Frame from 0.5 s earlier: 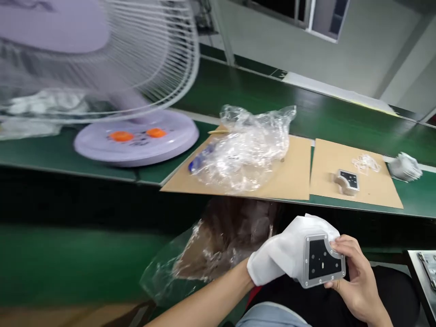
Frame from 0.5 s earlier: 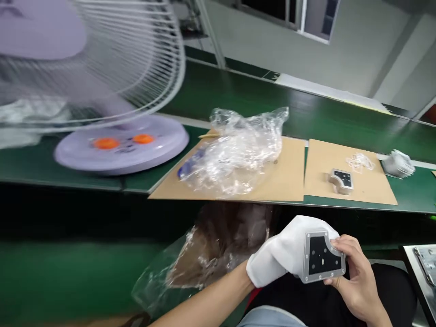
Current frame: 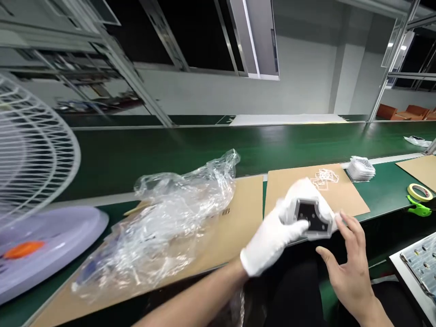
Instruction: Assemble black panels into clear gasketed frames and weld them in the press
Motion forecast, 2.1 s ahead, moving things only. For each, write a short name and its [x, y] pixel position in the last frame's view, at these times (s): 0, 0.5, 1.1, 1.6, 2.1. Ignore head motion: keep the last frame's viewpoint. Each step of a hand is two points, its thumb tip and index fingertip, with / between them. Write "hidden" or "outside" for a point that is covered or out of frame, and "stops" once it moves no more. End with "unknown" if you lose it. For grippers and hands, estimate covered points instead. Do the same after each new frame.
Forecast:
clear frame with black panel: [312, 218] [306, 150] [310, 153] stops
clear frame with black panel: [303, 205] [303, 205] [304, 203] [381, 287] outside
white foam wrapping sheet: [307, 202] [308, 154] [311, 156] stops
left hand: [312, 217]/[315, 193] [306, 144]/[301, 147] [300, 169]/[301, 171] [361, 312]/[379, 241] outside

